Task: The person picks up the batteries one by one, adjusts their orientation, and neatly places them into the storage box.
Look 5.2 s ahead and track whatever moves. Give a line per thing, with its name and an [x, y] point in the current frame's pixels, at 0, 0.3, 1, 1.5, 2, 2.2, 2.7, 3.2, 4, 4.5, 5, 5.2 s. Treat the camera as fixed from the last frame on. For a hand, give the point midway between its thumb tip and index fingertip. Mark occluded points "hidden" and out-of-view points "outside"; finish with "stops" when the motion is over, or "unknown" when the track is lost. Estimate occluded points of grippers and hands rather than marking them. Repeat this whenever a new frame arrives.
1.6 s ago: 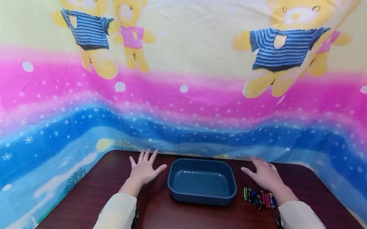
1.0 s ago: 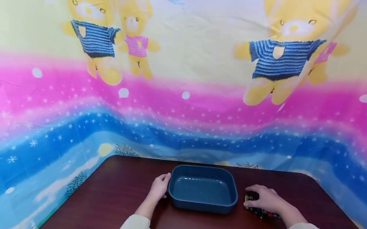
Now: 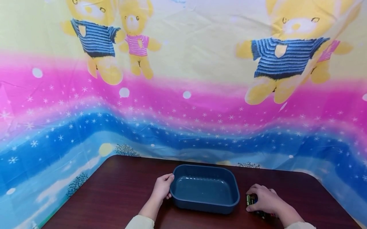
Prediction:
green battery: [248, 200] [248, 199] [249, 183] [246, 178] [241, 173] [240, 171] [232, 166] [226, 162] [217, 159] [214, 161] [210, 164] [205, 165]
right hand: [249, 203] [248, 202] [249, 184] [248, 179] [243, 174] [241, 172] [235, 168] [228, 164] [220, 160] [216, 161] [213, 163] [207, 165]

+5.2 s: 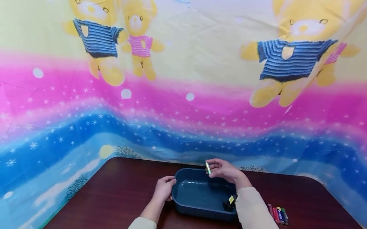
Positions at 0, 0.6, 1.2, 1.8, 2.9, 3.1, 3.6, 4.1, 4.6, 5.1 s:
green battery: [208, 169] [201, 173] [193, 181] [186, 188] [184, 188] stops
right hand: [210, 169] [202, 174] [194, 182] [188, 189] [185, 190] [185, 189] [186, 188] [189, 183] [196, 177] [209, 178]

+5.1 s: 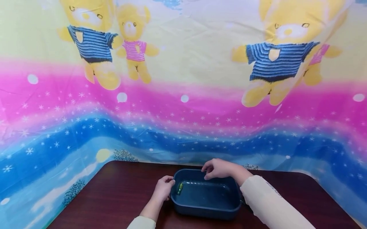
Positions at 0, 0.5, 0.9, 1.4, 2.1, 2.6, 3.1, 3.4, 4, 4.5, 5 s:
black battery: [252, 203] [252, 203] [252, 203] [252, 203] [252, 203] [253, 204] [252, 203] [253, 197] [250, 185] [249, 179] [247, 176]
right hand: [205, 176] [226, 174] [238, 178] [252, 196] [253, 206] [254, 207] [254, 207] [254, 200] [252, 186] [250, 179] [250, 178]

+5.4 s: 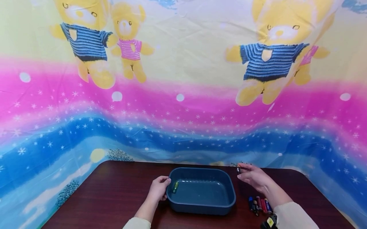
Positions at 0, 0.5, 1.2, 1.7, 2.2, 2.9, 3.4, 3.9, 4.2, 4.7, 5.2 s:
black battery: [239, 170] [233, 166] [224, 162] [218, 162] [211, 157] [203, 161] [197, 168] [191, 179] [189, 182] [184, 184] [183, 185]
right hand: [241, 171] [235, 166] [226, 162] [221, 162] [213, 156] [205, 161] [198, 168] [193, 179] [191, 182] [185, 184] [185, 186]

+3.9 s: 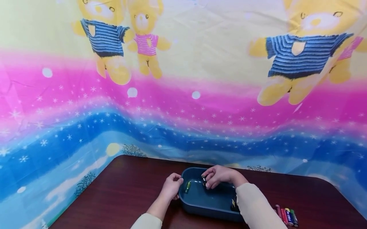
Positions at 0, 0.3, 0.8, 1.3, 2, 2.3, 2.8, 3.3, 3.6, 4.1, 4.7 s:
black battery: [205, 181] [202, 184] [197, 186] [196, 186] [194, 187] [194, 186] [193, 187] stops
right hand: [206, 181] [204, 184] [198, 186] [197, 187] [196, 187] [196, 187] [195, 186] [195, 185] [195, 185] [196, 183] [225, 160]

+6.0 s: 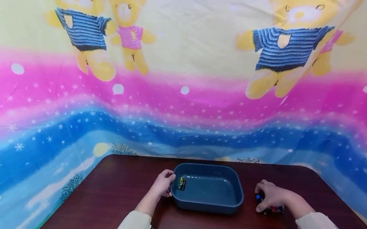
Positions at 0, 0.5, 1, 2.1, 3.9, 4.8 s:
blue battery: [259, 199] [258, 199] [253, 187] [251, 176] [238, 165] [228, 158]
right hand: [259, 201] [260, 203] [254, 190] [253, 175] [240, 165] [230, 159]

